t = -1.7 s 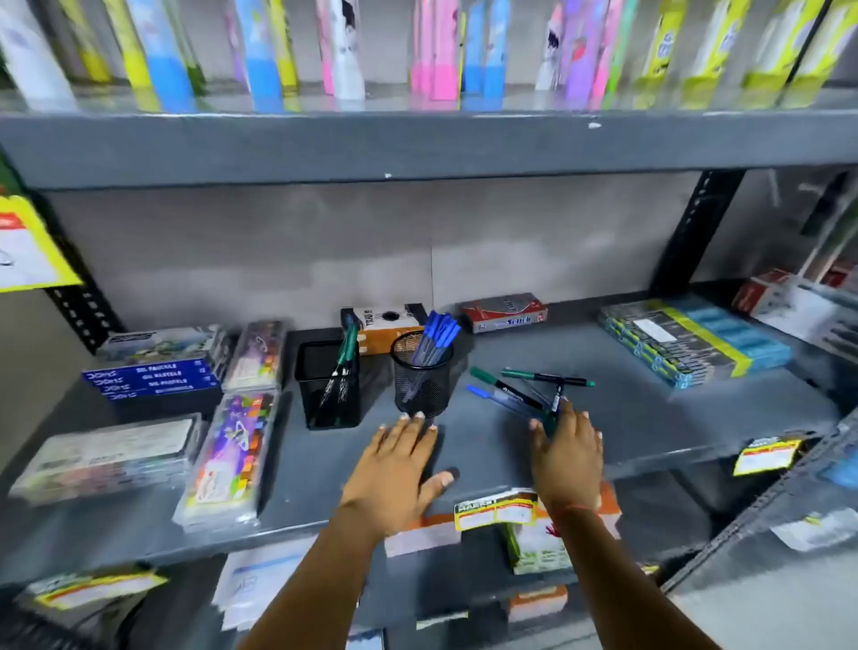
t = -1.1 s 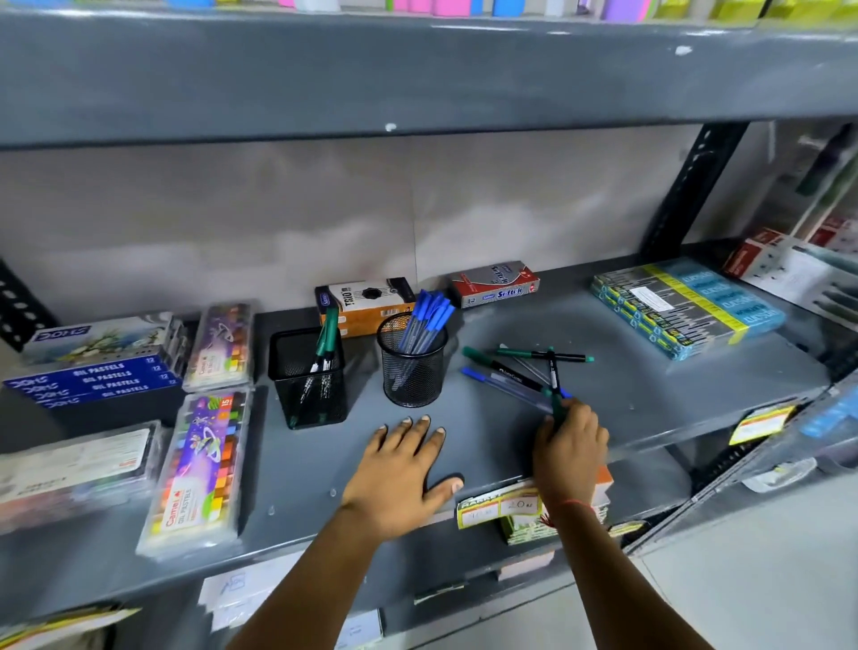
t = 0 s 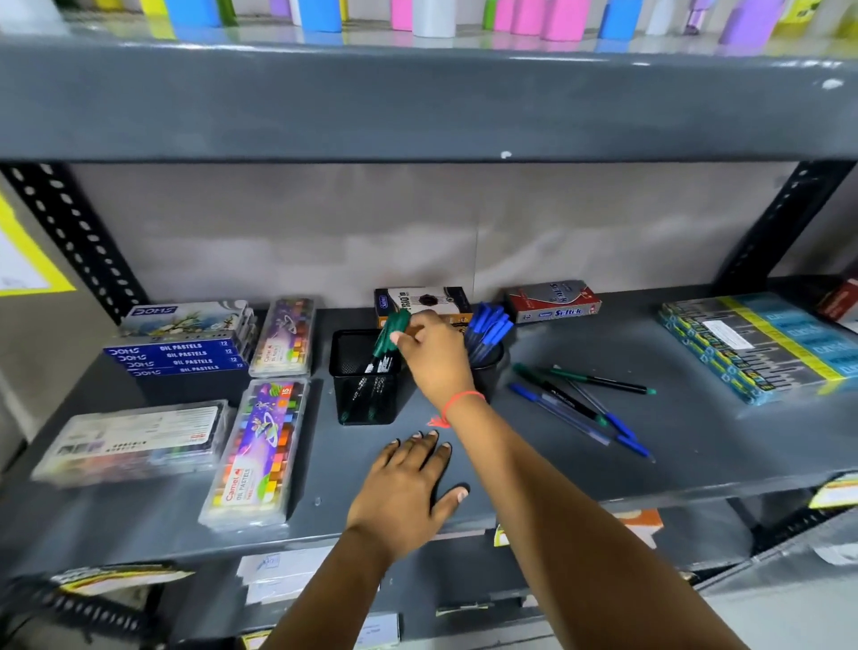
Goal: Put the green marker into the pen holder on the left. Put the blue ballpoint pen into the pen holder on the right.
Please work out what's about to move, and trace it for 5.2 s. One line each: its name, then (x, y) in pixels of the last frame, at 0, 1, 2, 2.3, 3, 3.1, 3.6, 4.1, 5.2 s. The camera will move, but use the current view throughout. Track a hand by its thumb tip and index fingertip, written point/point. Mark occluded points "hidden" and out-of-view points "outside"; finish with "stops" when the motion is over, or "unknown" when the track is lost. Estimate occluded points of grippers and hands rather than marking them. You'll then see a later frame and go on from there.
green-capped black marker: (559, 394) (577, 324) (380, 353) hidden hidden hidden hidden hidden hidden
blue ballpoint pen: (559, 414) (559, 414) (559, 414) (559, 414) (573, 353) (567, 325) (485, 355) hidden hidden
blue ballpoint pen: (601, 428) (601, 428) (601, 428) (601, 428) (601, 428) (601, 428) (601, 428) (596, 430) (548, 419)
left hand: (459, 484)/(447, 436) (419, 487)/(408, 436) (411, 486)/(399, 437) (461, 489)/(445, 437) (494, 485)/(481, 434) (483, 481)/(469, 430) (479, 476)/(464, 428) (479, 477)/(464, 429) (471, 481)/(461, 429)
right hand: (395, 332)/(405, 330) (579, 362)/(579, 354) (398, 341)/(399, 330) (546, 361)/(536, 358) (558, 365)/(559, 366) (550, 338)/(560, 341) (501, 346)/(499, 346) (588, 416)/(581, 405) (556, 421)/(559, 404)

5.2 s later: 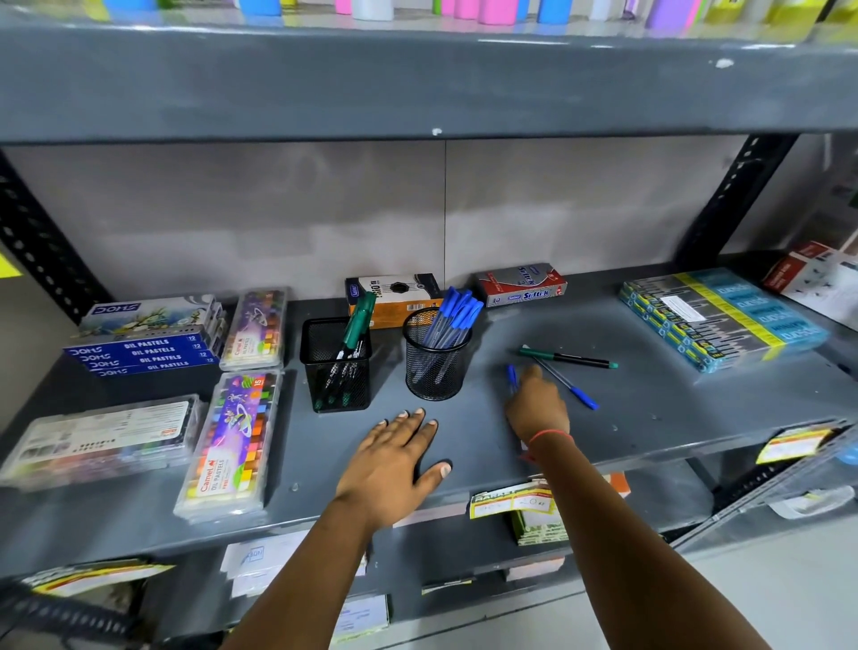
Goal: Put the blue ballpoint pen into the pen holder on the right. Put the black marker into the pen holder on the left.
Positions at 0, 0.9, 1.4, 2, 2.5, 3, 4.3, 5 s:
green-capped black marker: (567, 358) (567, 358) (567, 358) (567, 358) (567, 358) (562, 371) (346, 342) hidden
blue ballpoint pen: (516, 395) (449, 336) hidden hidden hidden hidden hidden hidden
blue ballpoint pen: (567, 383) (567, 383) (552, 391) (516, 280) (448, 330) hidden hidden hidden
left hand: (446, 458)/(434, 410) (445, 458)/(431, 410) (446, 458)/(433, 409) (446, 457)/(432, 410) (446, 457)/(432, 410) (446, 459)/(433, 411) (433, 463)/(424, 422) (363, 457)/(330, 408)
right hand: (525, 398)/(528, 381) (474, 316)/(482, 328) (568, 393)/(573, 383) (539, 263)/(574, 253) (467, 304)/(475, 302) (556, 377)/(550, 362) (363, 335)/(360, 294) (327, 318)/(347, 300)

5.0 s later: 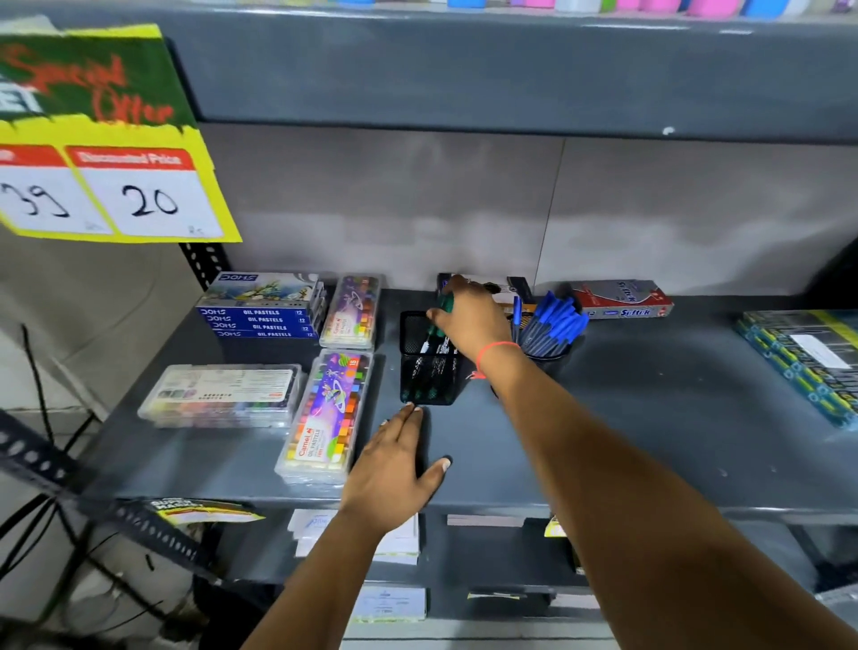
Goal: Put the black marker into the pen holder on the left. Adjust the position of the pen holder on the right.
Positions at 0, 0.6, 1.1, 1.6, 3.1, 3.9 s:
right hand: (428, 311)/(447, 295) (409, 300)/(439, 293) (405, 303)/(421, 296) (529, 296)/(565, 298) (514, 289)/(528, 268) (516, 312)/(508, 296)

